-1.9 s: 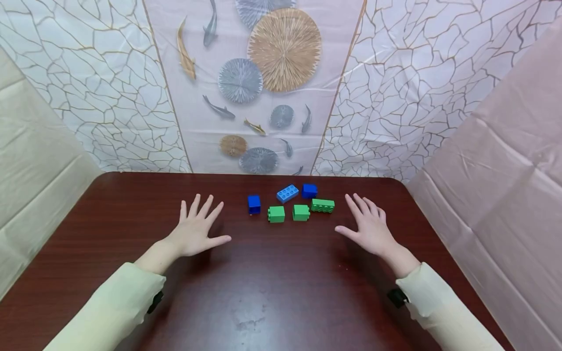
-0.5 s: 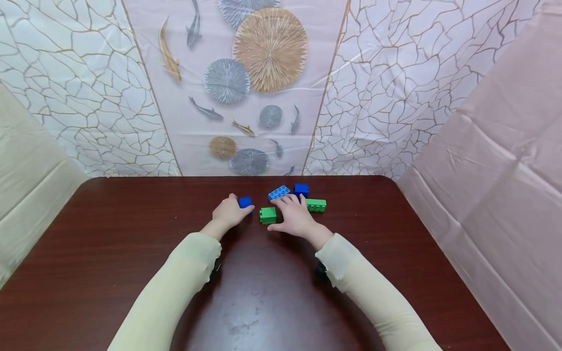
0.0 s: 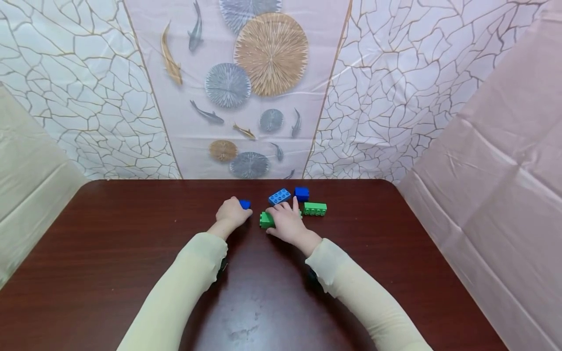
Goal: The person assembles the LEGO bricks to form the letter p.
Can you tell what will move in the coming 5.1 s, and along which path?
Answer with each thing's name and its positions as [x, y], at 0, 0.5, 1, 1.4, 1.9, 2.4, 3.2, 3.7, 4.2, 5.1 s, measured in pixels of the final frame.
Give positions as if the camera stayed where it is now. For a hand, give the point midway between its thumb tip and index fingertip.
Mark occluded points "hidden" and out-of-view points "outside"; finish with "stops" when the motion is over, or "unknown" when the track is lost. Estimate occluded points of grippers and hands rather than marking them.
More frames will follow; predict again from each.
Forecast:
dark blue square brick: [245, 205] [235, 209] [232, 212] [229, 218] [240, 231] [254, 243] [260, 248] stops
green square brick: [266, 220] [265, 221] [264, 222] [263, 221] [268, 215] [275, 213] [275, 216] [275, 216] [275, 220] [265, 233]
left hand: [250, 207] [240, 211] [236, 214] [233, 220] [244, 231] [258, 242] [266, 249] stops
right hand: [271, 220] [272, 221] [271, 220] [269, 220] [273, 215] [279, 212] [280, 215] [281, 216] [279, 221] [269, 233]

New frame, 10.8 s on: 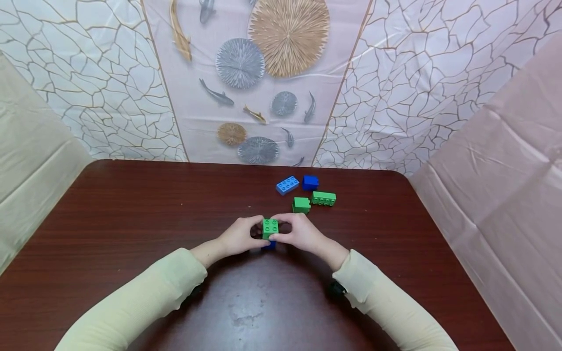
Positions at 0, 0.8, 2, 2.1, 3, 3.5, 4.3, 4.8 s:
right hand: [274, 229] [275, 229] [333, 187] [335, 189] [333, 196] stops

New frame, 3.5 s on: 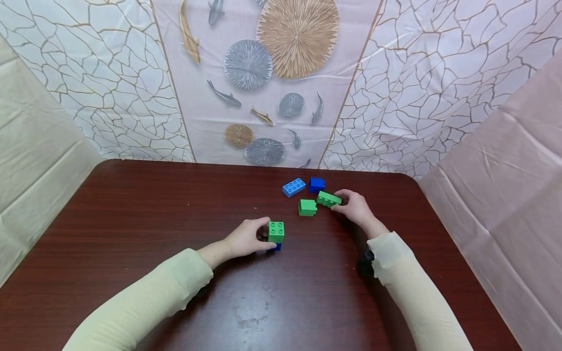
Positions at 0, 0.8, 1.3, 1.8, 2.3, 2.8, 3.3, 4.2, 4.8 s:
long green brick: [329, 200] [330, 203] [326, 201] [302, 208] [289, 217] [287, 220] [286, 224] stops
right hand: [339, 200] [339, 198] [336, 196] [312, 202] [298, 212] [293, 222] [290, 222] stops

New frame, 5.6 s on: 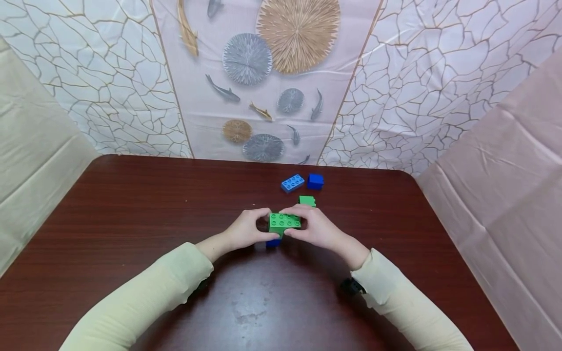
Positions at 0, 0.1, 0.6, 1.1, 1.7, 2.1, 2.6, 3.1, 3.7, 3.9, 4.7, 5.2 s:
right hand: [287, 223] [285, 222] [277, 220] [277, 221] [289, 223] [289, 223] [303, 224] [317, 201] [314, 204] [317, 202] [318, 198] [317, 195]

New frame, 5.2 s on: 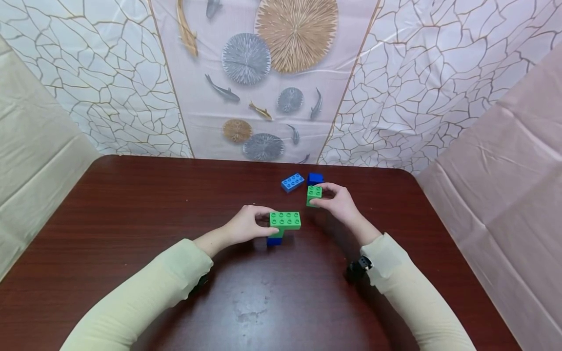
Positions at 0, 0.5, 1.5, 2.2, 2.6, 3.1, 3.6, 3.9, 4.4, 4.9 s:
green square brick: [313, 196] [308, 197] [286, 204] [280, 209] stops
right hand: [317, 194] [310, 195] [289, 203] [282, 208] [282, 209] [281, 212] [279, 211] [280, 211] [288, 211] [288, 212]

